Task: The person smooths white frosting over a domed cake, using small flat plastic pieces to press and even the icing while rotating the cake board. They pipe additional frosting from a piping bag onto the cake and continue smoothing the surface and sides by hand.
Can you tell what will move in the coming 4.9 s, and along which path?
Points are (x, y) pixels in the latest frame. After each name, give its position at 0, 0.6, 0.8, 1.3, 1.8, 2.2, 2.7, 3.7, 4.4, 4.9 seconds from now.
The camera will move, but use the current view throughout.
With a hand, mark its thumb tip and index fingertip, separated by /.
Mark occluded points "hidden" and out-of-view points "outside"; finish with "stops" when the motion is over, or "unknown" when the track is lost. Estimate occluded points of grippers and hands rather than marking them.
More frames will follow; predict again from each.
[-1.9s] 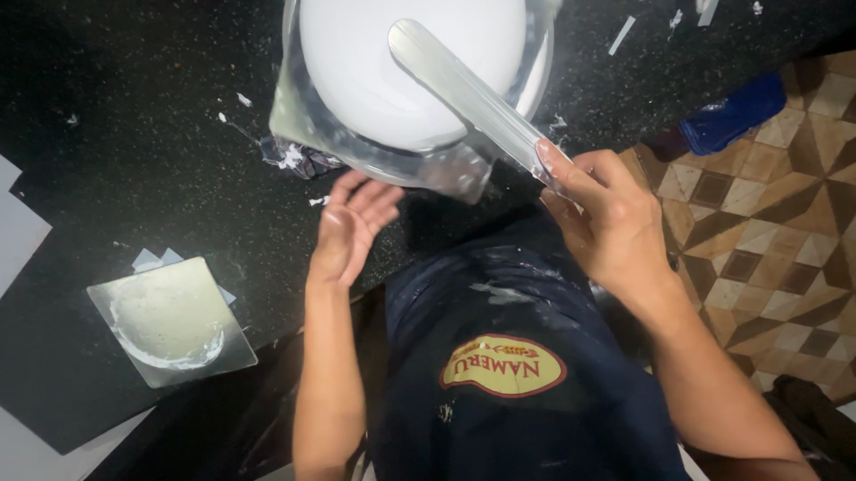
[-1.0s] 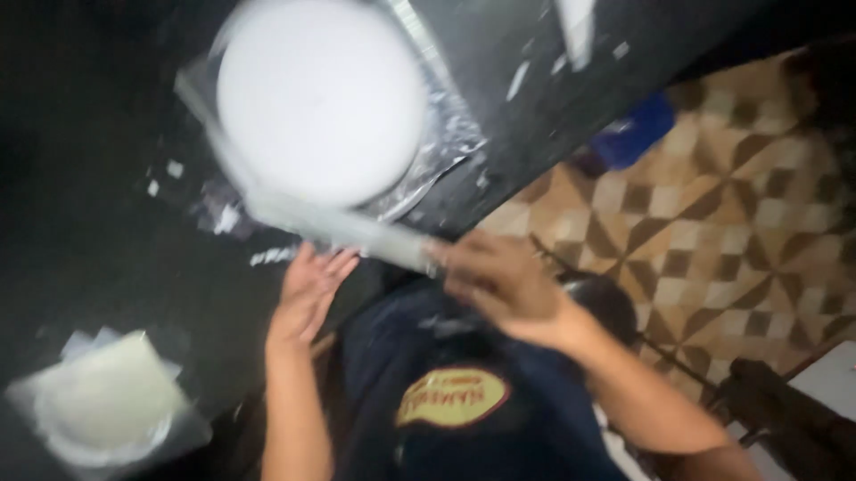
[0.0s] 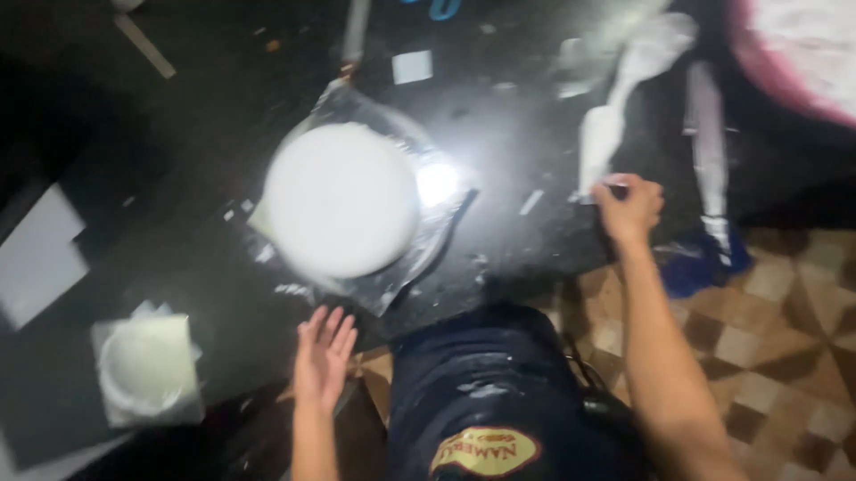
white frosted cake on square silver board: (342, 200) (352, 200) (349, 206) (352, 205) (355, 208) (357, 205) (361, 211) (383, 216) stops
round white turntable: (354, 204) (351, 207) (341, 214) (349, 214) (368, 212) (370, 209) (367, 216) (379, 218) (387, 218) (388, 221)
small flat plastic scraper: (593, 188) (563, 231) (465, 369) (561, 278) (498, 224) (498, 228) (518, 246) (477, 428) (528, 269) (529, 268)
left hand: (298, 329)/(322, 311) (313, 305)/(353, 294) (301, 301)/(347, 293) (321, 310)/(321, 295) (333, 308)/(316, 286) (339, 313)/(311, 278) (336, 317)/(307, 282) (298, 293)/(319, 279) (347, 324)/(319, 280) (350, 325)/(323, 281)
right hand: (596, 187)/(614, 178) (545, 251)/(547, 254) (457, 377)/(452, 365) (529, 292)/(518, 274) (493, 232)/(481, 221) (493, 235)/(484, 232) (495, 262)/(493, 259) (476, 432)/(471, 419) (507, 272)/(502, 265) (510, 273)/(507, 265)

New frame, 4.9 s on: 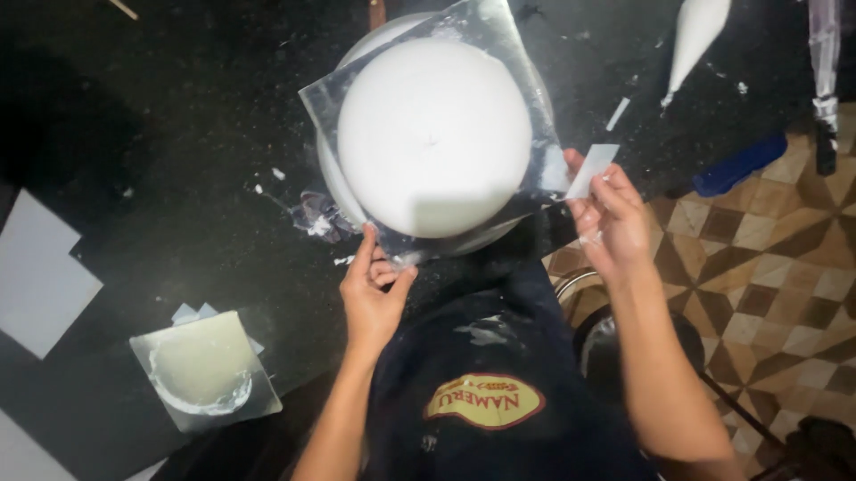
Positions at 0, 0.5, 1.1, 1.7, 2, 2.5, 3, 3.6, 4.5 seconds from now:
white frosted cake on square silver board: (433, 138) (444, 147) (439, 157) (435, 164) (436, 160) (434, 164) stops
round white turntable: (435, 136) (435, 150) (438, 157) (433, 168) stops
small flat plastic scraper: (591, 171) (562, 299) (628, 195) (517, 156) (511, 165) (504, 177) (500, 181) (499, 181) (509, 179)
left hand: (411, 269)/(368, 224) (392, 267)/(364, 234) (387, 269)/(381, 243) (375, 263)/(377, 254) (381, 268)/(392, 256) (373, 273)/(389, 258) (399, 311)/(395, 269) (381, 288)/(378, 261) (401, 308)/(416, 272)
right hand: (600, 176)/(595, 166) (596, 302)/(597, 302) (653, 202)/(657, 197) (544, 172)/(531, 164) (538, 180)/(523, 175) (531, 192)/(513, 189) (526, 198)/(507, 193) (523, 201)/(507, 193) (528, 205)/(516, 194)

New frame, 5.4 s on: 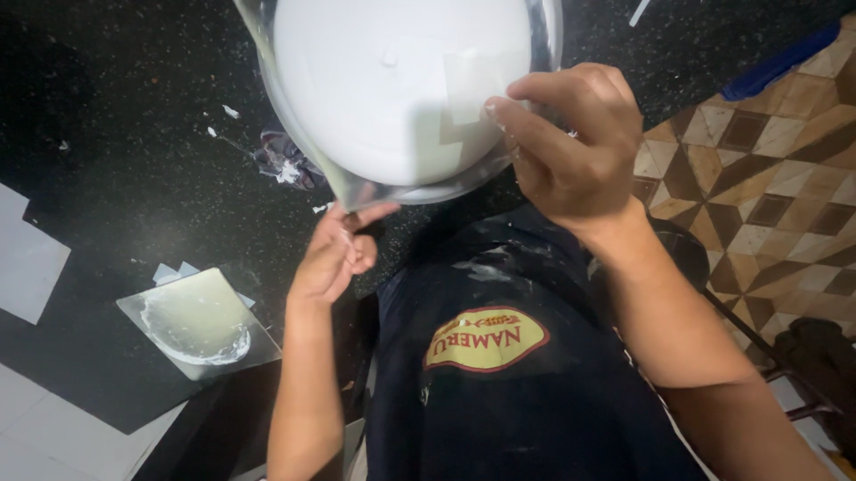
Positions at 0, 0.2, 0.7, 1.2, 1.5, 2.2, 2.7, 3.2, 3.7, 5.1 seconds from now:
white frosted cake on square silver board: (401, 71) (403, 70) (402, 67) (397, 62) (396, 60) (390, 37) outside outside (414, 25) (426, 37)
round white turntable: (408, 75) (408, 75) (409, 71) (404, 66) (406, 66) (397, 45) (400, 15) (391, 9) (386, 45) (388, 61)
small flat plastic scraper: (481, 87) (482, 87) (486, 87) (483, 86) (486, 86) (482, 118) (477, 283) (601, 186) outside (460, 64)
left hand: (333, 220)/(355, 178) (374, 242)/(381, 192) (365, 229)/(363, 185) (359, 214)/(340, 165) (371, 239)/(381, 201) (390, 250)/(393, 187) (308, 150)/(339, 114) (317, 146)/(341, 117) (307, 169)/(335, 136) (302, 161)/(334, 127)
right hand: (495, 122)/(491, 105) (508, 122)/(493, 105) (518, 120)/(495, 106) (519, 119)/(495, 106) (511, 119)/(496, 107) (506, 140)/(498, 135) (506, 289)/(502, 280) (612, 198)/(622, 153) outside (492, 91)/(463, 72)

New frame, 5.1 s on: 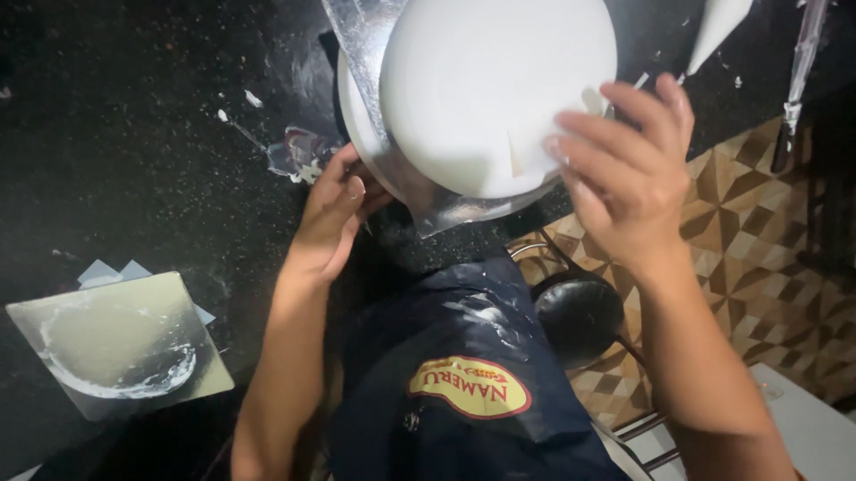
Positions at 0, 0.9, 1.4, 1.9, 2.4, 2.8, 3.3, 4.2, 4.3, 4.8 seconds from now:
white frosted cake on square silver board: (498, 87) (523, 56) (525, 34) outside outside outside outside (584, 20) (561, 27) (553, 50)
round white turntable: (461, 102) (508, 79) (528, 89) (522, 35) (522, 35) (522, 35) (522, 35) (583, 34) (560, 40) (563, 56)
small flat plastic scraper: (551, 134) (469, 322) hidden hidden hidden hidden (510, 255) (577, 336) (565, 337) (556, 295)
left hand: (359, 182)/(375, 144) (356, 125)/(386, 115) (339, 117)/(383, 112) (438, 344)/(418, 340) (513, 276)/(493, 253) (493, 188)/(488, 151) (516, 250)/(512, 241) (421, 163)/(439, 159) (392, 131)/(423, 129) (396, 143)/(430, 146)
right hand: (573, 165)/(555, 143) (492, 326)/(475, 306) (541, 292)/(536, 277) (525, 336)/(529, 312) (511, 401)/(497, 369) (515, 412)/(506, 380) (540, 341)/(541, 319) (601, 349)/(601, 332) (583, 351)/(582, 332) (575, 295)/(575, 278)

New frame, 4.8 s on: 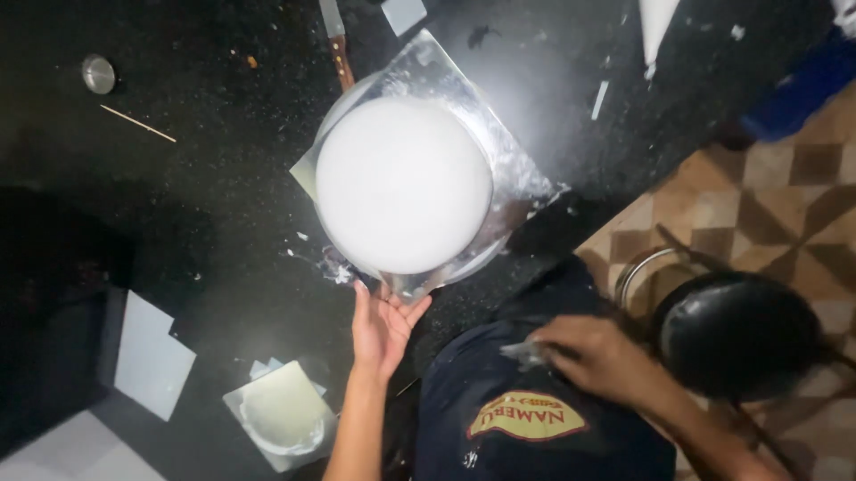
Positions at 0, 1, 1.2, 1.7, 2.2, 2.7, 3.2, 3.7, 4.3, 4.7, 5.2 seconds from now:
white frosted cake on square silver board: (404, 184) (428, 184) (424, 183) (419, 187) (420, 184) (421, 185) (425, 187) (413, 184) (410, 179) (420, 186) (410, 181)
round white turntable: (415, 183) (452, 199) (452, 198) (447, 201) (451, 199) (452, 199) (454, 202) (444, 199) (443, 195) (454, 200) (442, 196)
small flat plastic scraper: (526, 353) (535, 196) (533, 202) (522, 212) (524, 213) (523, 218) stops
left hand: (354, 281)/(392, 268) (373, 287)/(417, 283) (361, 291)/(419, 286) (357, 294)/(421, 292) (323, 293)/(378, 272) (333, 291)/(385, 285) (369, 290)/(421, 296) (319, 287)/(372, 263) (331, 296)/(392, 289) (402, 307)/(401, 273) (392, 312)/(383, 268)
right hand: (549, 346)/(539, 331) (557, 208)/(547, 201) (554, 216)/(545, 210) (544, 227)/(536, 222) (545, 231)/(538, 224) stops

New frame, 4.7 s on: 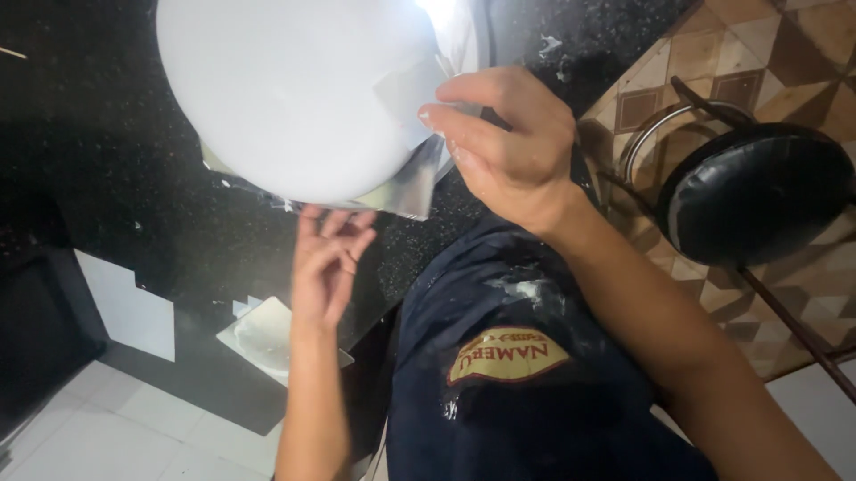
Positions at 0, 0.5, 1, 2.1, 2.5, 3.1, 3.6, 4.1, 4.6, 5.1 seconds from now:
white frosted cake on square silver board: (297, 73) (295, 71) (289, 70) (273, 48) (279, 59) (282, 57) (279, 63) (264, 67) (278, 62) (275, 46)
round white turntable: (350, 88) (347, 86) (344, 86) (323, 59) (323, 67) (329, 70) (329, 76) (320, 85) (315, 58) (311, 14)
small flat plastic scraper: (412, 96) (416, 100) (424, 97) (464, 27) (402, 3) (448, 85) (410, 36) (410, 131) (529, 192) outside
left hand: (326, 236)/(326, 196) (327, 242)/(310, 192) (375, 265)/(383, 232) (326, 235)/(315, 192) (327, 236)/(321, 192) (334, 239)/(325, 199) (333, 239)/(322, 202) (350, 249)/(343, 205) (302, 232)/(302, 200) (236, 203)/(304, 163)
right hand: (451, 117)/(429, 107) (454, 116)/(434, 110) (461, 115)/(443, 106) (496, 37)/(500, 19) (442, 26)/(438, 9) (482, 92)/(481, 78) (447, 59)/(443, 42) (437, 148)/(433, 136) (559, 193)/(560, 181) outside

